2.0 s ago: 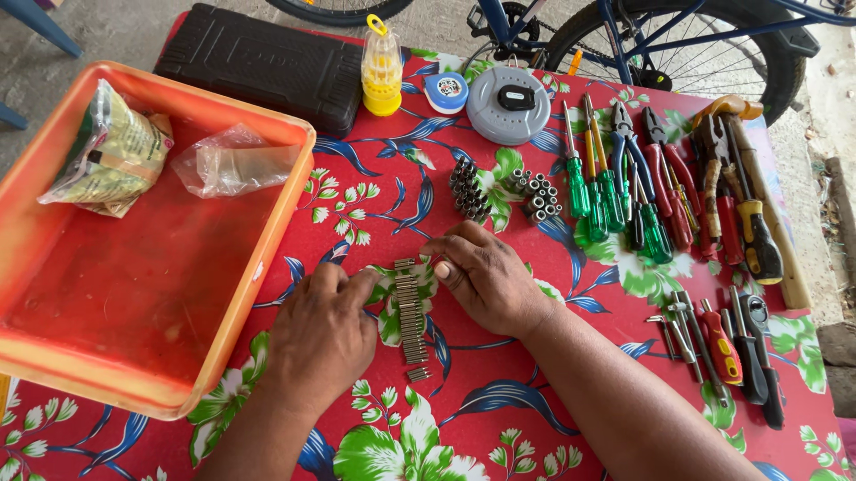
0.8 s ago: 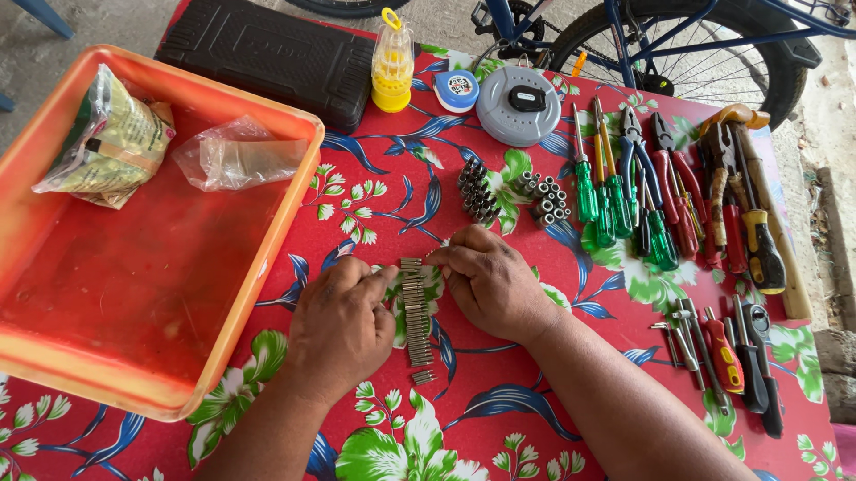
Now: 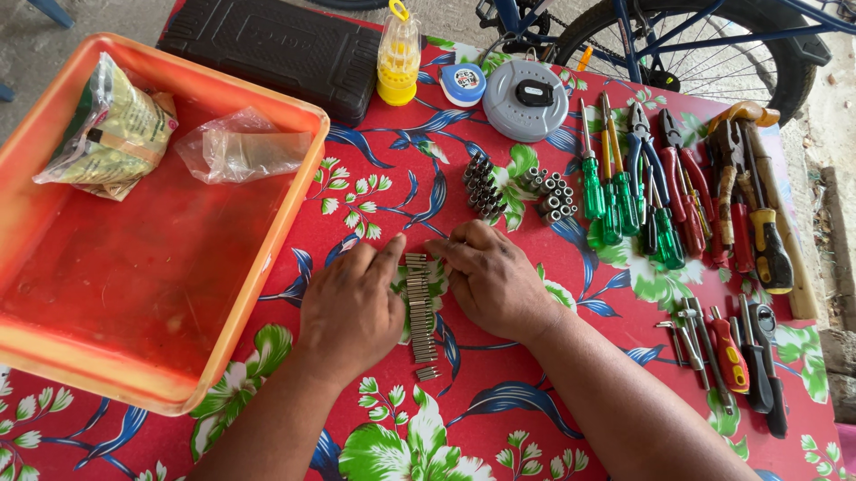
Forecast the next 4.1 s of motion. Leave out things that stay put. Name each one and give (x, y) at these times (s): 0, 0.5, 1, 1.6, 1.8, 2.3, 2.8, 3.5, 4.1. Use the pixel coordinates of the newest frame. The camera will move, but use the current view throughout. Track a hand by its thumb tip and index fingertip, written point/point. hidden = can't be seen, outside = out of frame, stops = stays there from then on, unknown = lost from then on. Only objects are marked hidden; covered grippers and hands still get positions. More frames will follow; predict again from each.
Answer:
left hand: (387, 291)/(396, 238) (389, 296)/(403, 252) (381, 296)/(395, 267) (383, 299)/(396, 270) (385, 298)/(397, 263) (382, 300)/(396, 265) (383, 306)/(398, 283) stops
right hand: (454, 273)/(430, 245) (455, 278)/(423, 250) (456, 282)/(438, 270) (458, 277)/(434, 260) (459, 277)/(433, 247) (459, 279)/(432, 251) (458, 280)/(437, 269) stops

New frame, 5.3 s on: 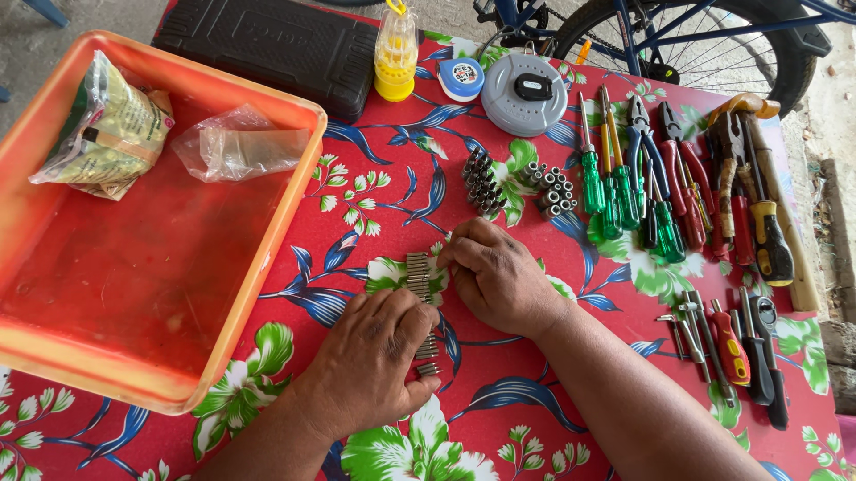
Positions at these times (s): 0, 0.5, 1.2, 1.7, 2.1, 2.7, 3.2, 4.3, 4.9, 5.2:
row of metal screwdriver bits: (420, 294) (420, 295) (426, 313) stops
left hand: (431, 386)/(431, 315) (430, 382)/(428, 313) (356, 301)/(379, 248) (395, 349)/(407, 316) (403, 361)/(416, 316) (398, 341)/(403, 322) (404, 341)/(403, 323) (398, 344)/(408, 309) (394, 348)/(408, 332) (395, 348)/(411, 331)
right hand: (462, 273)/(444, 262) (461, 274)/(445, 263) (465, 257)/(463, 234) (471, 262)/(463, 237) (471, 264)/(462, 239) (456, 322)/(452, 269) (450, 319)/(453, 271) (445, 316)/(453, 272) (452, 330)/(455, 275) (451, 335)/(453, 276)

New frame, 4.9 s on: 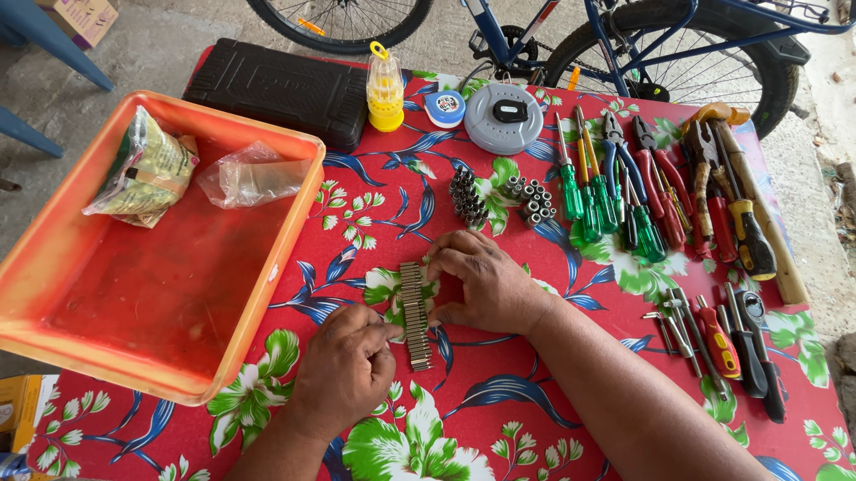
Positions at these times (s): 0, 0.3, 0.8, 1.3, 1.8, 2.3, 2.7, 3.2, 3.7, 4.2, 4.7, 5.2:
left hand: (383, 345)/(395, 331) (384, 345)/(399, 331) (384, 348)/(399, 331) (384, 349)/(397, 336) (385, 355)/(398, 343) (388, 355)/(401, 342) (393, 351)/(388, 341) (402, 344)/(387, 343) (403, 343)/(388, 343) (405, 350)/(390, 341) (396, 350)/(387, 343) (404, 355)/(390, 342)
right hand: (435, 328)/(433, 277) (434, 332)/(432, 279) (433, 321)/(432, 278) (434, 329)/(435, 279) (437, 345)/(434, 283) (437, 344)/(434, 283) (437, 349)/(430, 283) stops

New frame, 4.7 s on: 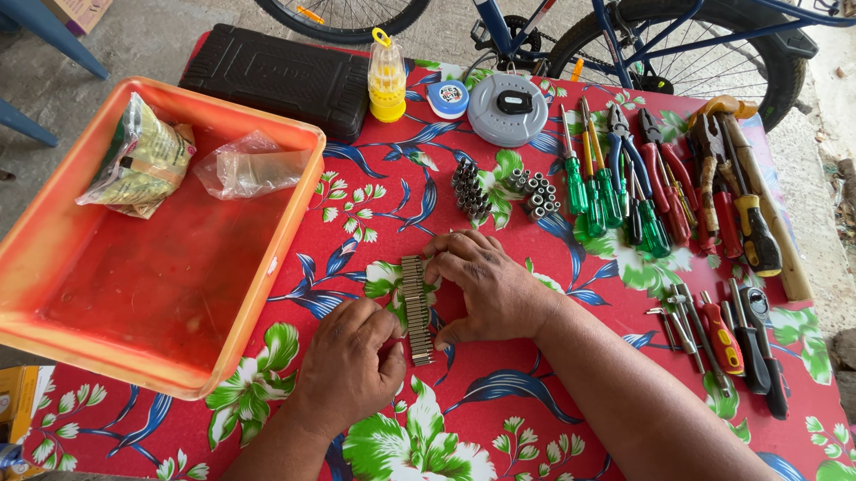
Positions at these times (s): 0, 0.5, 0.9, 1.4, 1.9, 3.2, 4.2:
right hand: (438, 350)/(432, 277) (439, 349)/(431, 278) (435, 349)/(431, 275) (429, 349)/(429, 272) (432, 344)/(430, 270) (454, 270)/(458, 260) (420, 248)/(418, 246)

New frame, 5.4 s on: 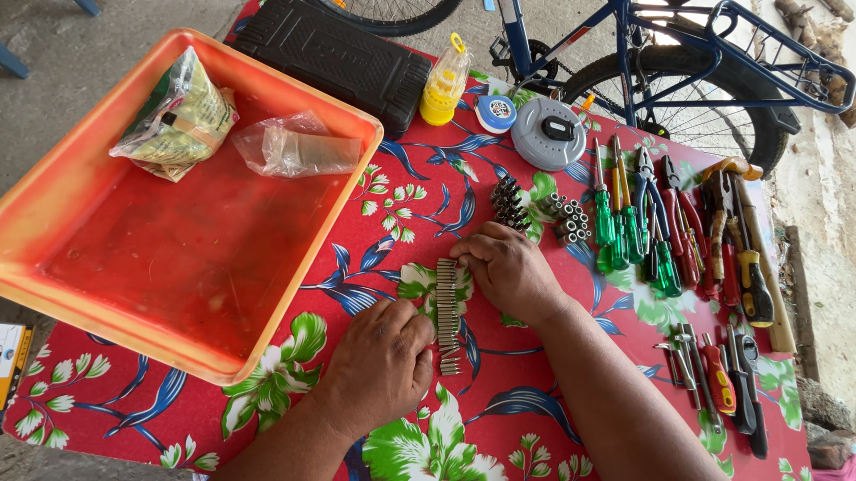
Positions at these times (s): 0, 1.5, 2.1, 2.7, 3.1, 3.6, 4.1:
left hand: (426, 353)/(422, 338) (439, 371)/(423, 340) (457, 373)/(456, 331) (435, 372)/(438, 330) (419, 356)/(421, 326) (428, 350)/(424, 319) (431, 348)/(425, 314)
right hand: (464, 257)/(456, 253) (464, 254)/(455, 247) (464, 260)/(460, 251) (465, 265)/(467, 253) (486, 359)/(478, 351) (482, 363)/(468, 353) (478, 366)/(468, 356)

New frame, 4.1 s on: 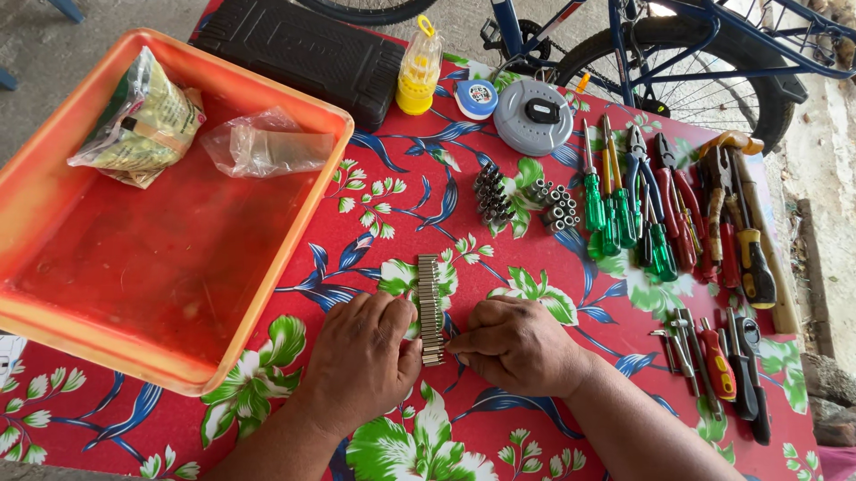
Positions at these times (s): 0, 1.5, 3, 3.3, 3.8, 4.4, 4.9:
left hand: (414, 342)/(406, 308) (413, 352)/(407, 313) (414, 360)/(406, 312) (414, 359)/(406, 312) (420, 375)/(408, 317) stops
right hand: (462, 358)/(452, 349) (460, 365)/(449, 355) (463, 375)/(452, 366) (461, 376)/(450, 366) (463, 378)/(451, 367) (466, 376)/(454, 366) (462, 352)/(447, 335)

